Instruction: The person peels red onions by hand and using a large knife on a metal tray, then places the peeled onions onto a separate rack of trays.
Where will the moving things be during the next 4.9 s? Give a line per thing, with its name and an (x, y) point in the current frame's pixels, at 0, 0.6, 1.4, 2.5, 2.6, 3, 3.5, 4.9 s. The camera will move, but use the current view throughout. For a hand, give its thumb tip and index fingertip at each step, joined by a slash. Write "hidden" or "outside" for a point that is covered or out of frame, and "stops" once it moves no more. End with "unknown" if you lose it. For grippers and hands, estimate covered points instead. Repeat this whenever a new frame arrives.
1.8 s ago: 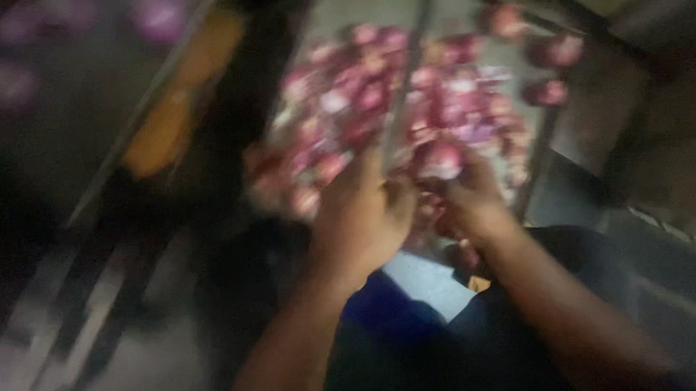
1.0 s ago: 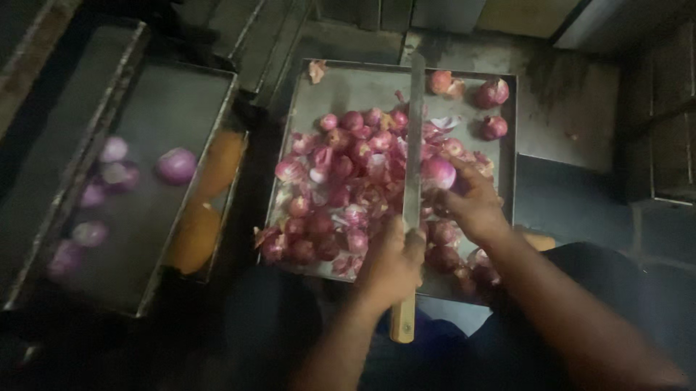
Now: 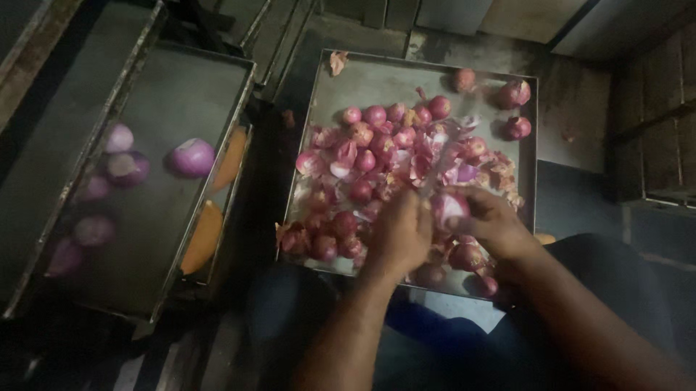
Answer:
long knife with wooden handle: (434, 179) (454, 164) (453, 165) (381, 147) (395, 161) (418, 167) (449, 208) (389, 153)
red onion: (450, 207) (454, 203) (455, 206) (463, 194) (460, 190) (447, 189) (465, 181) (436, 218)
left hand: (429, 203)/(419, 204) (436, 212)/(422, 209) (436, 216)/(425, 210) (411, 195)/(381, 190) (416, 191)/(398, 186) (418, 202)/(409, 200) (444, 227)/(441, 225) (415, 195)/(396, 189)
right hand: (453, 225)/(446, 194) (447, 218)/(444, 183) (449, 224)/(447, 189) (481, 188)/(464, 171) (459, 202)/(464, 167) (453, 193)/(460, 175) (452, 191)/(472, 161) (441, 237)/(432, 199)

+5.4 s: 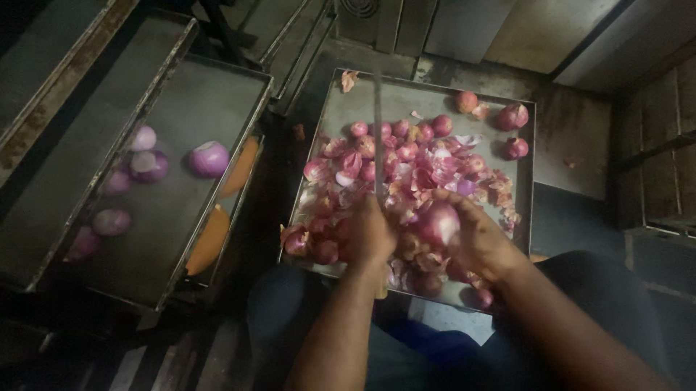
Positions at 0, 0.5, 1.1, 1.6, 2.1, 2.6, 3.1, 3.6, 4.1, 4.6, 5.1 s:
long knife with wooden handle: (378, 179) (415, 183) (429, 180) (442, 178) (438, 183) (420, 160) (431, 178) (398, 177) (443, 183) (404, 180) (397, 180)
red onion: (438, 223) (438, 220) (442, 216) (441, 216) (439, 219) (439, 213) (440, 219) (450, 223) (449, 211) (452, 206) (444, 216)
left hand: (397, 206)/(385, 203) (414, 213)/(405, 213) (424, 225)/(418, 224) (429, 223)/(416, 215) (426, 222)/(416, 213) (426, 219)/(409, 205) (423, 230)/(411, 213) (407, 221)/(396, 199) (434, 221)/(425, 220) (428, 212)/(407, 202) (417, 207)/(394, 195)
right hand: (449, 242)/(439, 199) (442, 231)/(437, 202) (438, 231)/(439, 204) (436, 231)/(440, 199) (439, 237)/(440, 202) (439, 233)/(447, 196) (446, 238)/(440, 206) (454, 239)/(455, 205) (456, 209)/(451, 204) (459, 207)/(451, 186) (445, 227)/(443, 195)

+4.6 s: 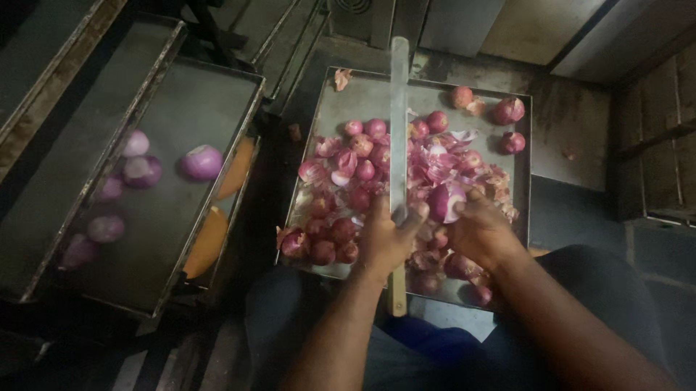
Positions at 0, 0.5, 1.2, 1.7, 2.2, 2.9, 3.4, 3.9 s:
long knife with wooden handle: (398, 177) (391, 177) (406, 174) (386, 183) (405, 179) (456, 195) (465, 220) (499, 227)
red onion: (447, 202) (440, 212) (434, 214) (446, 203) (448, 216) (478, 205) (499, 191) (475, 189)
left hand: (423, 209)/(402, 199) (412, 204)/(389, 193) (417, 223)/(398, 204) (404, 212)/(391, 193) (431, 210)/(415, 191) (451, 221)/(451, 227) (466, 249)/(462, 264) (488, 255)/(482, 271)
right hand: (454, 203)/(445, 181) (441, 223)/(438, 191) (435, 234)/(438, 200) (453, 211)/(446, 179) (457, 199)/(441, 188) (495, 180)/(465, 171) (511, 176)/(481, 169) (478, 181)/(451, 182)

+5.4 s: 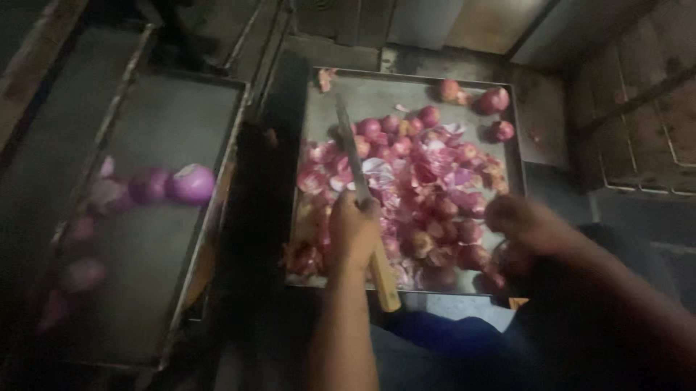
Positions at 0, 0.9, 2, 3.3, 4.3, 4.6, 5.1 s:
long knife with wooden handle: (362, 198) (357, 187) (354, 149) (457, 210) (362, 136) (385, 164) (362, 152)
red onion: hidden (414, 207) (407, 198) (462, 178) (438, 187) (447, 175) (454, 194)
left hand: (374, 198)/(365, 197) (377, 220)/(366, 206) (408, 195)/(382, 189) (461, 252)/(462, 254) (408, 192)/(388, 188) (441, 215)/(394, 187) (395, 189)/(372, 189)
right hand: (492, 224)/(486, 216) (413, 226)/(411, 188) (420, 212)/(423, 190) (469, 163)/(453, 169) (432, 194)/(427, 174) (472, 167)/(444, 157) (475, 172)/(441, 178)

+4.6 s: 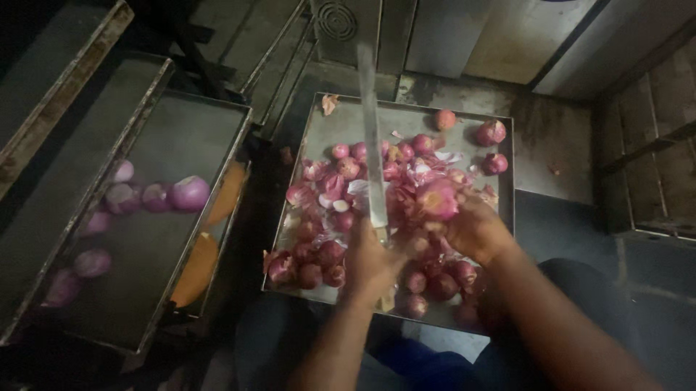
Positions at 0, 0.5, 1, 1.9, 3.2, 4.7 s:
long knife with wooden handle: (375, 185) (358, 172) (439, 196) (425, 194) (401, 202) (381, 184)
red onion: (437, 201) (446, 220) (456, 219) (439, 194) (441, 198) (432, 228)
left hand: (425, 240)/(383, 208) (386, 210)/(365, 208) (428, 243)/(432, 253) (431, 259)/(418, 255) (405, 238)/(404, 253) (391, 220)/(384, 219)
right hand: (461, 195)/(438, 183) (469, 200)/(433, 203) (469, 193)/(442, 190) (433, 211)/(449, 173) (441, 210)/(443, 182) (452, 224)/(425, 202)

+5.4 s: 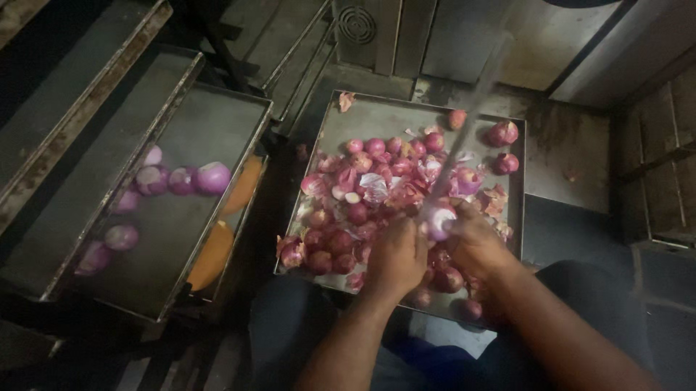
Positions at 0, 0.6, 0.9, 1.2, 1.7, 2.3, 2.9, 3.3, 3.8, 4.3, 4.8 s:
long knife with wooden handle: (442, 185) (371, 172) (385, 192) (447, 191) (452, 196) (436, 190) (422, 184) (415, 174) (387, 185) hidden hidden
red onion: (439, 222) (456, 227) (444, 216) (444, 215) (439, 219) stops
left hand: (423, 227)/(415, 223) (393, 212)/(377, 211) (400, 217)/(386, 215) (426, 233)/(417, 232) (429, 237)/(418, 233) (425, 232)/(408, 223) (421, 233)/(406, 222) (423, 229)/(407, 221) (396, 218)/(382, 209) (415, 224)/(409, 212) (422, 228)/(411, 228)
right hand: (443, 222)/(434, 200) (473, 225)/(438, 202) (453, 219)/(438, 191) (439, 225)/(438, 197) (450, 215)/(433, 204) (439, 217)/(432, 203) (434, 224)/(438, 200) (443, 225)/(437, 200) (447, 217)/(444, 190) (446, 213)/(431, 202) (439, 222)/(435, 206)

